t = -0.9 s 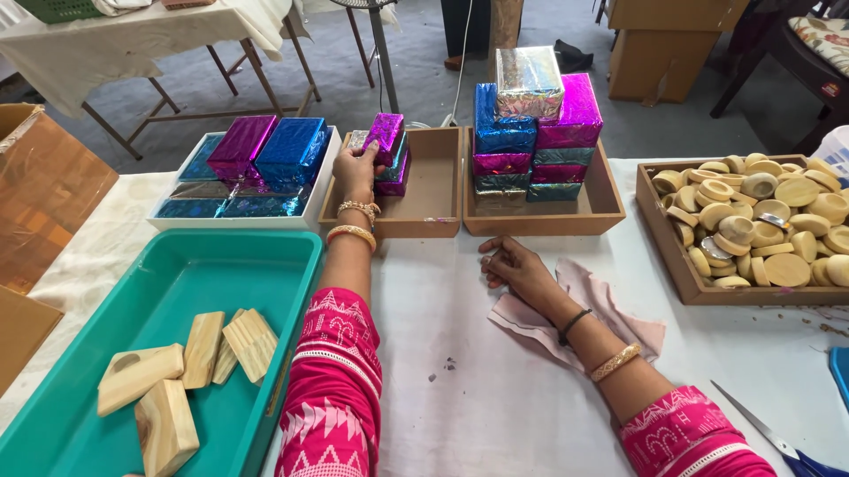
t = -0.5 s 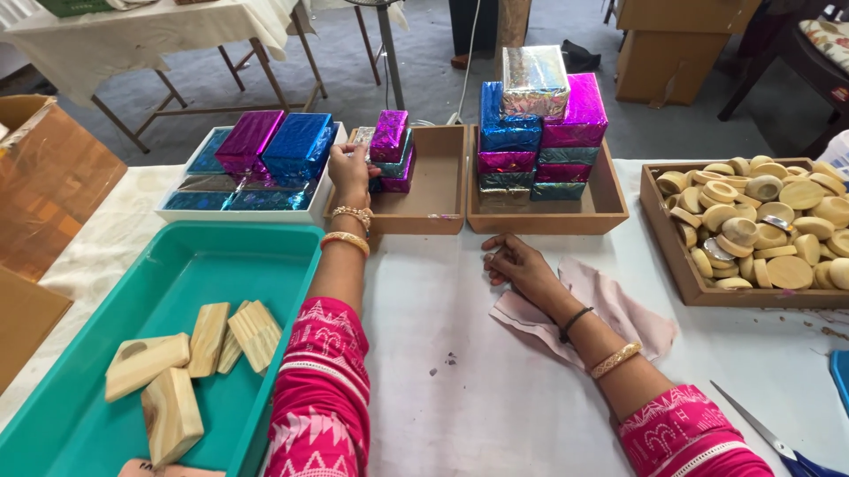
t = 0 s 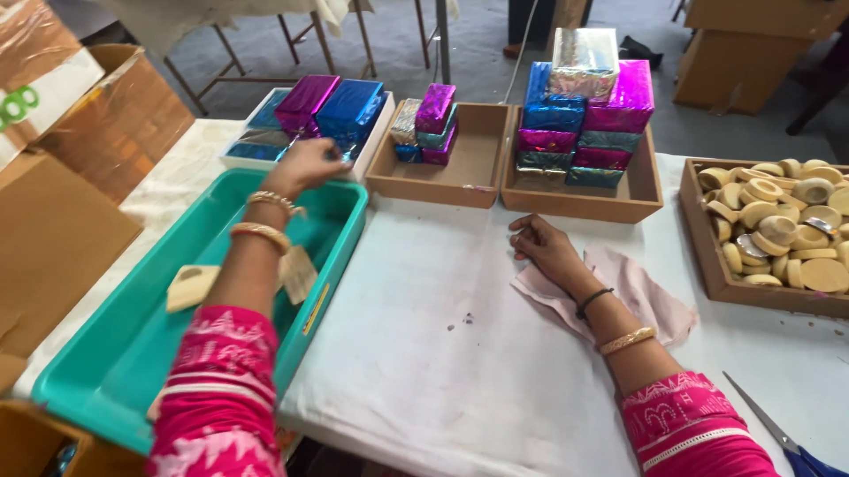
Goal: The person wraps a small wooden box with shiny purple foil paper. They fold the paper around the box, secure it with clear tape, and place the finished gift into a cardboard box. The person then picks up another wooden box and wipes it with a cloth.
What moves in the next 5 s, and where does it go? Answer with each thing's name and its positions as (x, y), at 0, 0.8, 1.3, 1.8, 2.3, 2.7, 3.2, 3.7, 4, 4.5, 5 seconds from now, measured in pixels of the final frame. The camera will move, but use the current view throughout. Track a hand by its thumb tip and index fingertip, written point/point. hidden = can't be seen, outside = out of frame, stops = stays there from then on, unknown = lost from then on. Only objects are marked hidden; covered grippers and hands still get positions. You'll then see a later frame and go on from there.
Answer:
wooden box with swivel lid: (194, 286) (197, 261) (362, 205) (555, 317) (556, 268) (546, 272) (569, 277) (535, 258) (517, 238) (518, 234) (507, 236)
pale pink cloth: (610, 294) (563, 316) (578, 294) (563, 277) (599, 261) (558, 269) (595, 305) (611, 269) (561, 289) (548, 280) (553, 295)
left hand: (349, 170)/(338, 162) (226, 278)/(213, 244) (362, 177)/(383, 175) (564, 260)/(587, 257) (531, 235)/(545, 237) (525, 225)/(547, 227) (569, 299)/(569, 235) (532, 230)/(507, 221) (532, 236)/(502, 229) (533, 231)/(501, 223) (509, 220)/(483, 213)
right hand: (516, 238)/(513, 232) (526, 294)/(521, 268) (579, 287)/(588, 282) (570, 295)/(581, 262) (596, 267)/(601, 253) (570, 296)/(575, 251) (616, 261)/(591, 248) (602, 271)/(613, 249) (536, 308)/(543, 275) (541, 312)/(549, 282) (545, 317)/(550, 295)

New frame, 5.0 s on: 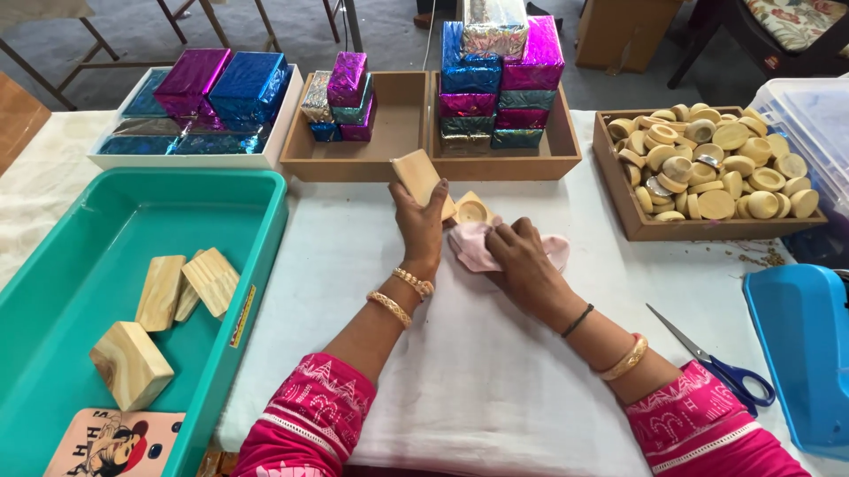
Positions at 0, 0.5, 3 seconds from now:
wooden box with swivel lid: (443, 196) (503, 195) (456, 243)
pale pink cloth: (494, 246) (503, 228) (517, 260)
left hand: (443, 180)/(417, 177) (499, 217)/(498, 204) unknown
right hand: (488, 269)/(491, 248) (501, 240)/(511, 184) (506, 237)/(511, 238)

